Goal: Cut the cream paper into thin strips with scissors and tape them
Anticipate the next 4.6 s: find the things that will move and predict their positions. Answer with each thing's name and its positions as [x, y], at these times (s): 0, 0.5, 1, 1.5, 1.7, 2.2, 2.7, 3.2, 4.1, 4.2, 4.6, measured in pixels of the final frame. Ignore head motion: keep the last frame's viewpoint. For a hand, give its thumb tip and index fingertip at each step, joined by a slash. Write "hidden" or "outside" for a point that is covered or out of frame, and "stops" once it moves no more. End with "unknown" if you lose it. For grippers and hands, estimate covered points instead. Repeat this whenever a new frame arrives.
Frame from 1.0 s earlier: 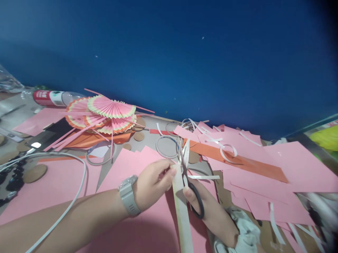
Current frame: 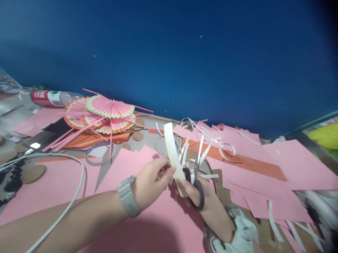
black-handled scissors: [195, 171] [199, 173] [186, 174] [178, 177] stops
wide cream paper strip: [174, 156] [168, 151] [162, 134] [160, 133] [162, 137] [165, 138] [166, 136] [164, 136] stops
left hand: [176, 166]/[175, 176] [172, 161]/[173, 175] [170, 161]/[172, 173] [171, 163]/[172, 173] [172, 165]/[174, 176] stops
right hand: [178, 176]/[179, 188] [179, 174]/[183, 188] [181, 187]/[172, 190] [174, 198]/[170, 196] [175, 198]/[173, 200] [174, 199]/[170, 195] [172, 199]/[173, 198] [172, 200]/[172, 197] [172, 194]/[174, 199] [173, 194]/[175, 199] [173, 194]/[172, 198]

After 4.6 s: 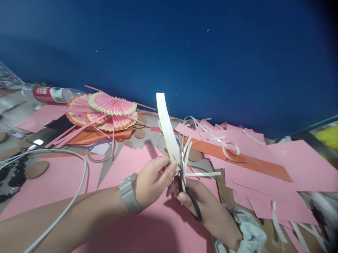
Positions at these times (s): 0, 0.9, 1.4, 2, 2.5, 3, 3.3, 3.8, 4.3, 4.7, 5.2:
wide cream paper strip: [167, 131] [169, 133] [171, 133] [172, 134] [172, 134] [171, 136] [168, 137] [170, 138] [172, 139] [172, 140] [175, 142]
right hand: [176, 193]/[175, 196] [176, 192]/[174, 196] [174, 190]/[176, 197] [173, 190]/[176, 195] [173, 190]/[173, 195] [173, 189]/[175, 197] [171, 192]/[175, 198] [172, 193]/[171, 194] stops

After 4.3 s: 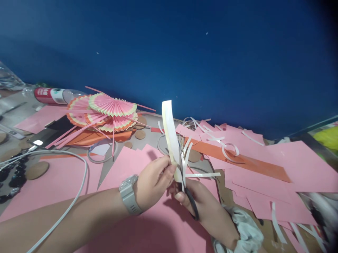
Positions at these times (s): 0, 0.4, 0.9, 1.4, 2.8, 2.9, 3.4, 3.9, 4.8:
wide cream paper strip: [172, 140] [172, 141] [175, 143] [176, 144] [173, 151] [173, 151] [174, 152] stops
left hand: [175, 163]/[175, 175] [175, 164]/[174, 176] [176, 165]/[173, 179] [177, 166]/[174, 179] [173, 163]/[168, 180] [173, 164]/[168, 179] [175, 165]/[171, 181] stops
right hand: [172, 194]/[169, 193] [172, 193]/[169, 194] [171, 192]/[170, 192] [173, 191]/[172, 194] [172, 192]/[174, 194] [172, 192]/[175, 196] [178, 201]/[180, 200] [176, 195]/[177, 198] [174, 192]/[173, 195]

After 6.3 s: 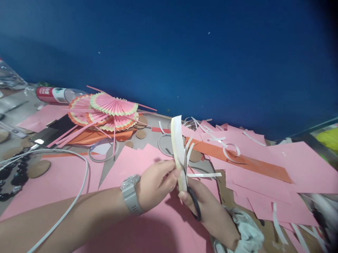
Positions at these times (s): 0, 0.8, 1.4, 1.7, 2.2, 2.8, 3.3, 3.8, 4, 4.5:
wide cream paper strip: [179, 155] [176, 155] [176, 155] [177, 157] [179, 159] [179, 159] [178, 160] [177, 160] [177, 161] [178, 163]
right hand: [175, 190]/[172, 191] [173, 191]/[176, 194] [173, 193]/[174, 194] [175, 190]/[176, 194] [176, 196]/[181, 199] [176, 192]/[177, 195] [173, 192]/[174, 193] [171, 194]/[174, 195] [171, 193]/[174, 195] [173, 192]/[178, 197]

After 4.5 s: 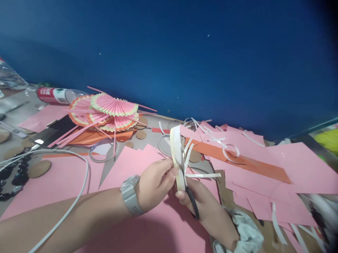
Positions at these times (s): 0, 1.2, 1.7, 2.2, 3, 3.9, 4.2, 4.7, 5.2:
wide cream paper strip: [177, 163] [180, 168] [178, 171] [179, 173] [178, 173] [180, 175] [180, 177] [180, 177] [179, 179]

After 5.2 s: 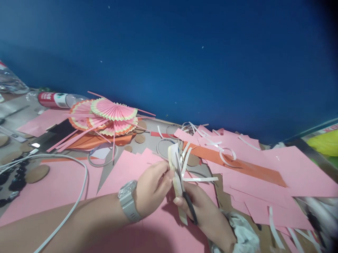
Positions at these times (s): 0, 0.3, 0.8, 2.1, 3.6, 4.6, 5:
wide cream paper strip: [177, 183] [177, 183] [178, 184] [179, 188] [178, 191] [179, 192] [180, 194]

